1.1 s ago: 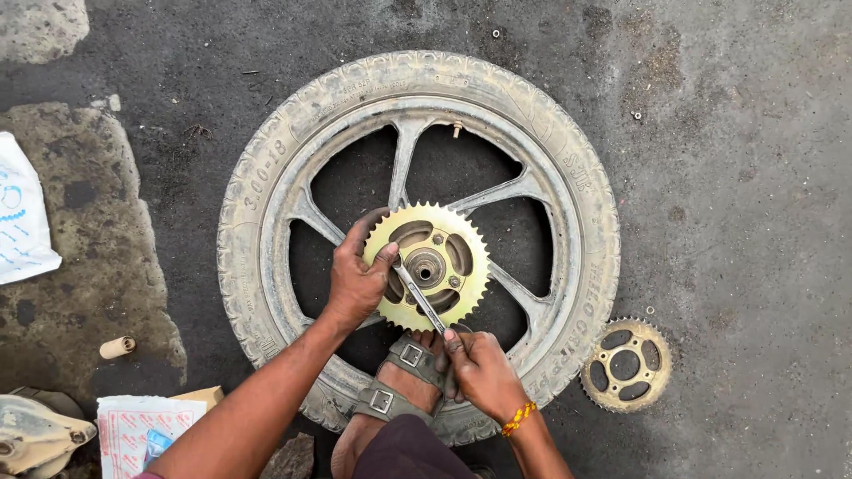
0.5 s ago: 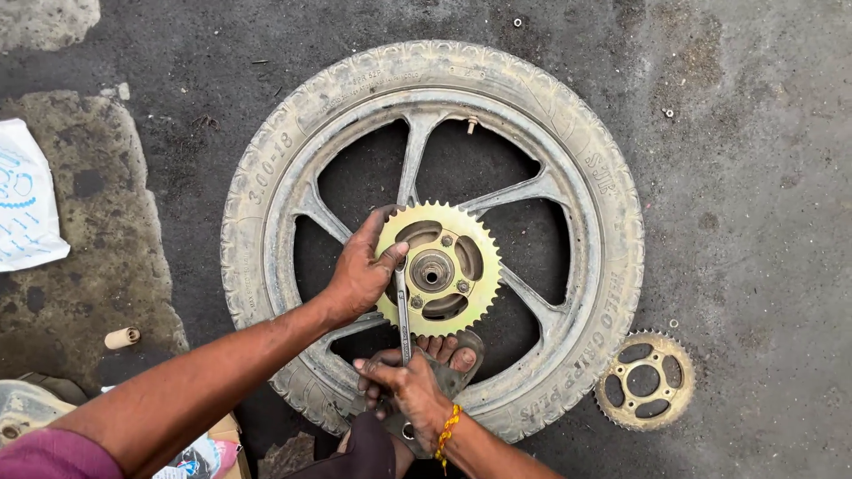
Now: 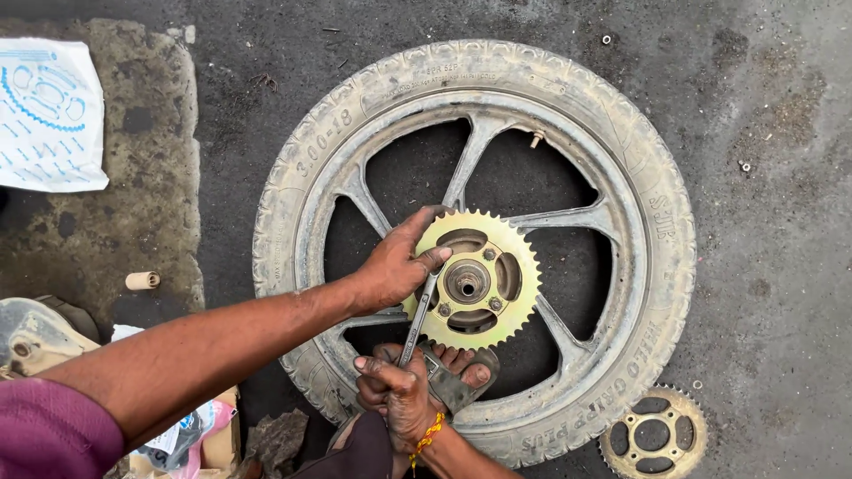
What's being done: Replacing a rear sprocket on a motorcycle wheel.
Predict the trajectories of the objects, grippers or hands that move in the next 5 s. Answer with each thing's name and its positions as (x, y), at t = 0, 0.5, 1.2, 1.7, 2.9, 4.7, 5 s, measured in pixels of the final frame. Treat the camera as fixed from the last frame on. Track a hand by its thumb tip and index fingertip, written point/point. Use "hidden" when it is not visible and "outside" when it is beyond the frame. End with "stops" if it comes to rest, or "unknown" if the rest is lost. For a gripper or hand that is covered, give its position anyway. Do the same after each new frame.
silver ring wrench: (411, 342) (405, 347) (376, 327) (365, 328) (573, 308) (533, 377) (565, 392)
left hand: (450, 253)/(453, 217) (450, 254)/(450, 212) (444, 252)/(446, 212) (451, 246)/(447, 222) (515, 250)/(482, 197) (575, 323)/(593, 270) (599, 348)/(601, 288)
right hand: (362, 360)/(394, 374) (350, 366)/(380, 378) (348, 324)/(351, 332) (372, 310)/(346, 333) (575, 317)/(590, 346) (537, 397)/(520, 415) (579, 404)/(566, 410)

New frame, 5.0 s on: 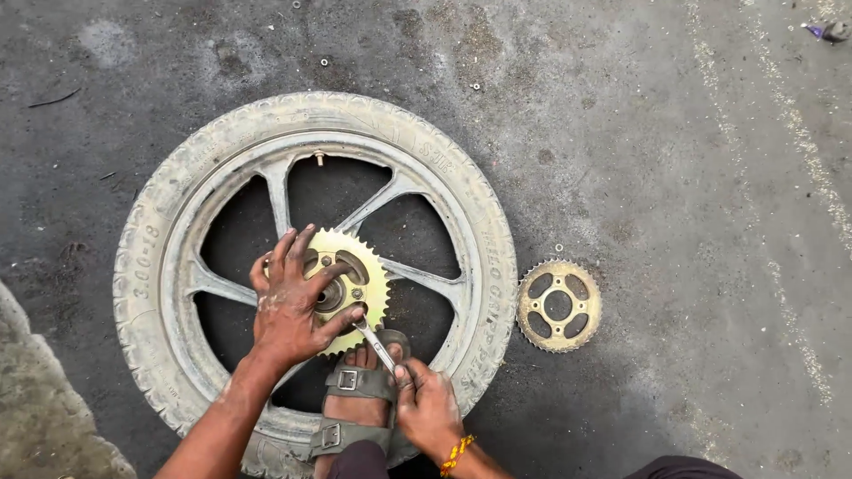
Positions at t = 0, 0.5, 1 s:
silver ring wrench: (389, 362) (423, 307) (413, 323)
left hand: (365, 315)/(346, 271) (345, 306)/(333, 281) (321, 320)/(309, 295)
right hand: (400, 364)/(400, 374) (412, 308)/(419, 306) (417, 353)/(440, 340)

